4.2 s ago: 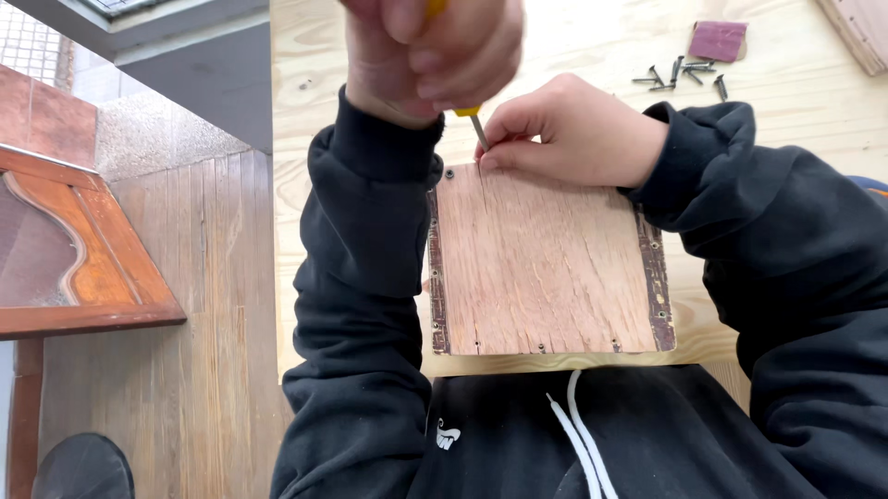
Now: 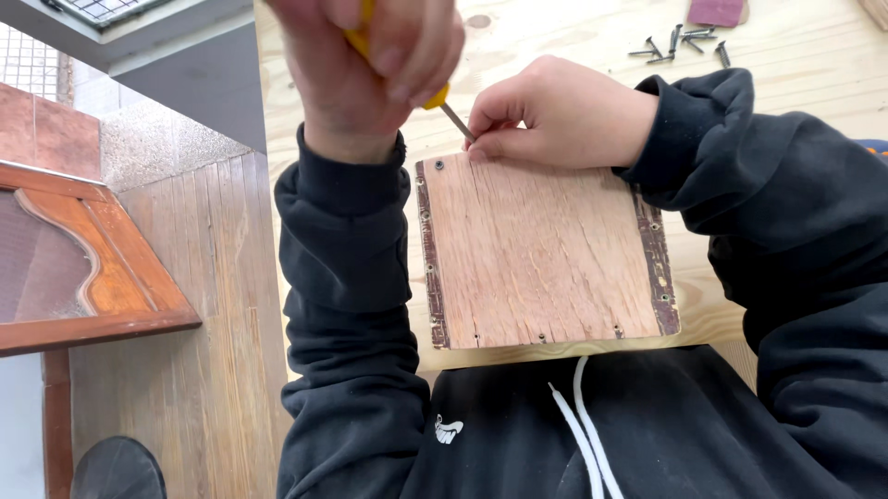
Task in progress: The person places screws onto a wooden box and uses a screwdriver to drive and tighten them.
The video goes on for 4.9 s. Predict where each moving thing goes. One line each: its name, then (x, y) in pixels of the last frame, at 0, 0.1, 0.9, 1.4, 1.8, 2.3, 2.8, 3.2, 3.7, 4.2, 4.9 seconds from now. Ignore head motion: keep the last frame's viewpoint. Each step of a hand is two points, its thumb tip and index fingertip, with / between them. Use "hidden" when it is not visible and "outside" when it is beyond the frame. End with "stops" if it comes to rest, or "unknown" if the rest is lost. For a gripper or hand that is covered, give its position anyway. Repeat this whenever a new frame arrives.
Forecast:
yellow-handled screwdriver: (409, 72) (449, 61) (426, 66) (411, 69) (435, 61) (457, 53) (423, 16) (462, 12) (449, 43) (452, 72) (300, 297)
dark metal screw: (475, 143) (478, 142) (478, 140) (477, 138) (478, 144) (480, 145) (483, 147) (483, 149) (484, 149) (485, 150) (494, 168)
left hand: outside/(388, 52) outside/(435, 39) unknown
right hand: (472, 152)/(480, 150) (473, 154)/(486, 151) (476, 152)/(486, 148) (473, 155)/(463, 143) (470, 153)/(470, 156) (472, 152)/(488, 151) (481, 131)/(469, 135) (482, 132)/(480, 138) (472, 141)/(480, 135) (629, 49)/(603, 29) (736, 57)/(745, 53)

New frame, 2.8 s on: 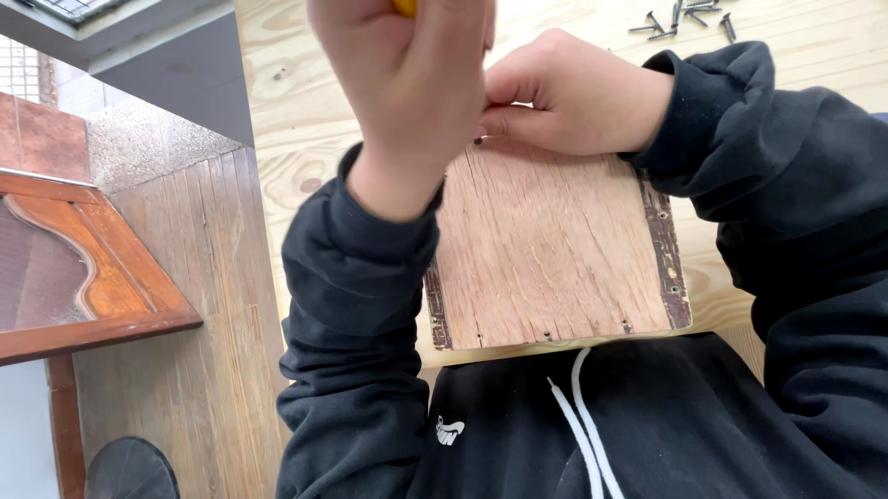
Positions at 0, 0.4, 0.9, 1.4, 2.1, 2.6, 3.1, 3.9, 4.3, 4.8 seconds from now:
yellow-handled screwdriver: (407, 7) (448, 2) (435, 38) (440, 70) (291, 315) (255, 324) (294, 295) (764, 15) (816, 1) (770, 5)
dark metal screw: (477, 140) (478, 143) (479, 144) (480, 145) (490, 164) (490, 164) (490, 164) hidden hidden hidden
dark metal screw: hidden hidden hidden hidden (722, 28) (735, 37) (666, 132) (617, 147) (681, 141) (701, 147)
left hand: outside/(419, 39) outside outside/(426, 10) outside (144, 482)/(212, 406) outside/(171, 410) (135, 465)/(201, 376) unknown
right hand: (475, 125)/(462, 130) (476, 126)/(474, 132) (466, 135)/(474, 129) (629, 31)/(601, 10) (738, 32)/(747, 26) (746, 50)/(748, 53) (656, 145)/(650, 132) (617, 161)/(608, 153) (615, 158)/(614, 155) (648, 136)/(617, 90)

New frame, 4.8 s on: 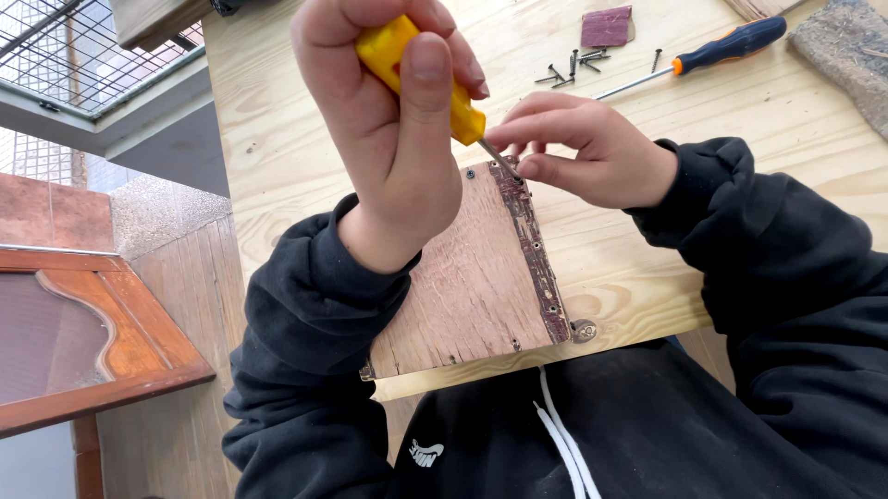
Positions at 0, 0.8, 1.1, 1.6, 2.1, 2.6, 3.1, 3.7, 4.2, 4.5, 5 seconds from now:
yellow-handled screwdriver: (441, 97) (467, 67) (481, 76) (482, 86) (498, 75) (482, 92) (510, 70) (517, 97) (496, 68) (523, 61) (521, 49)
left hand: (418, 46)/(399, 21) (492, 63)/(417, 17) (508, 93)/(453, 32) (473, 94)/(448, 16) (535, 112)/(466, 29) (535, 128)/(456, 28) (531, 97)/(487, 33) (564, 163)/(500, 18) (549, 95)/(479, 21) (519, 76)/(498, 6) (544, 78)/outside
right hand: (517, 170)/(486, 136) (497, 177)/(529, 152) (513, 173)/(507, 154) (506, 185)/(503, 174) (509, 185)/(512, 159) (509, 166)/(533, 165) (522, 168)/(528, 162) (524, 171)/(523, 173) (546, 161)/(522, 124) (585, 43)/(599, 43) (566, 78)/(574, 67)

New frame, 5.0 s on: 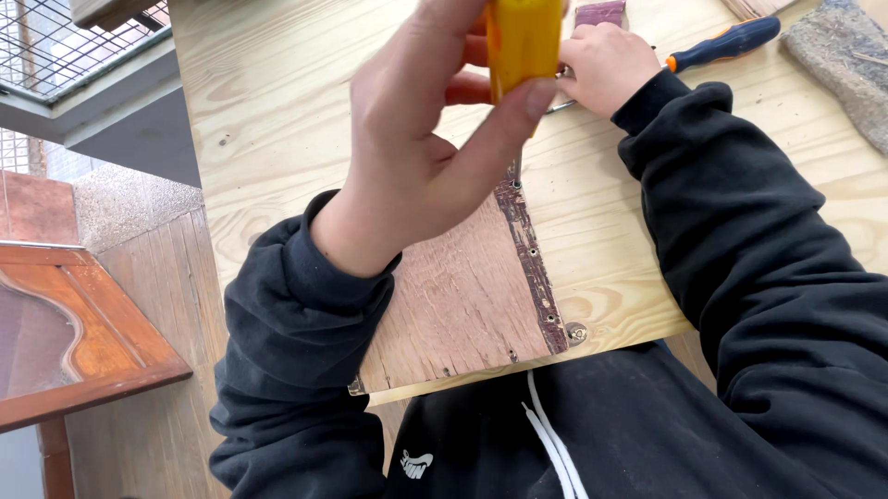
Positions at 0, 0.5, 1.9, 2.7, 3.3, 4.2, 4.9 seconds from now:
yellow-handled screwdriver: (523, 53) (510, 68) (434, 95) (430, 223) (430, 212) (475, 216) (515, 160)
left hand: (546, 84)/outside (539, 60)/(503, 27) (424, 73)/(368, 30) (400, 266)/(306, 150) (469, 277)/(343, 130) (546, 326)/(414, 141) (512, 192)/(492, 91)
right hand: (555, 74)/(563, 63) (573, 63)/(580, 66) (541, 251)/(527, 250) (523, 262)/(518, 245) (530, 259)/(517, 248) (529, 255)/(512, 243) (531, 258)/(501, 226)

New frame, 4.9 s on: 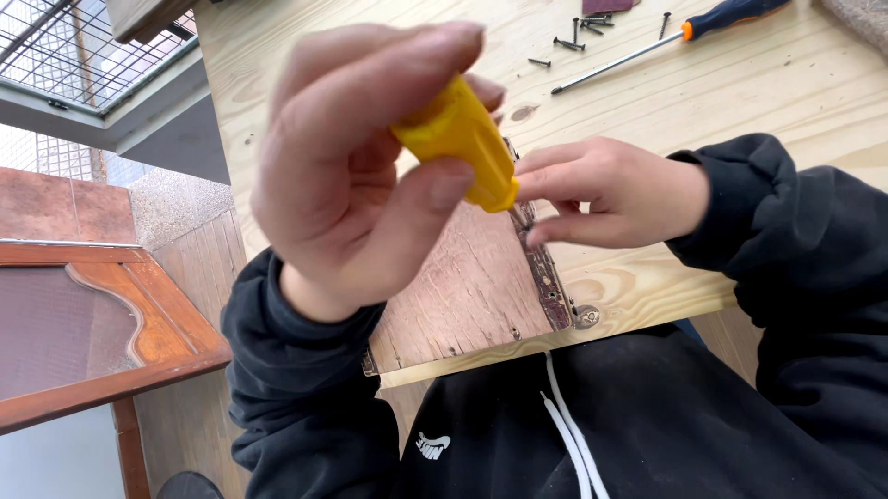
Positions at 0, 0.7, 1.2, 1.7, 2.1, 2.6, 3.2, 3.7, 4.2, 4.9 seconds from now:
yellow-handled screwdriver: (462, 150) (436, 159) (498, 203) (481, 198) (481, 206) (470, 211) (488, 195) (463, 174) (471, 193) (491, 168)
dark metal screw: (529, 227) (519, 221) hidden hidden hidden (551, 219) (557, 211) (554, 205) (548, 205) hidden
left hand: (466, 180)/(430, 88) (419, 155)/(372, 105) (443, 194)/(481, 153) (489, 291)/(472, 146) (497, 245)/(460, 146) (422, 251)/(365, 110) (507, 239)/(467, 114) (426, 192)/(382, 106) (490, 247)/(436, 173) (455, 268)/(525, 185)
right hand: (529, 243)/(498, 213) (518, 241)/(508, 214) (518, 246)/(516, 227) (516, 241)/(516, 227) (518, 244)/(511, 227) (522, 182)/(478, 143) (522, 180)/(485, 170) stops

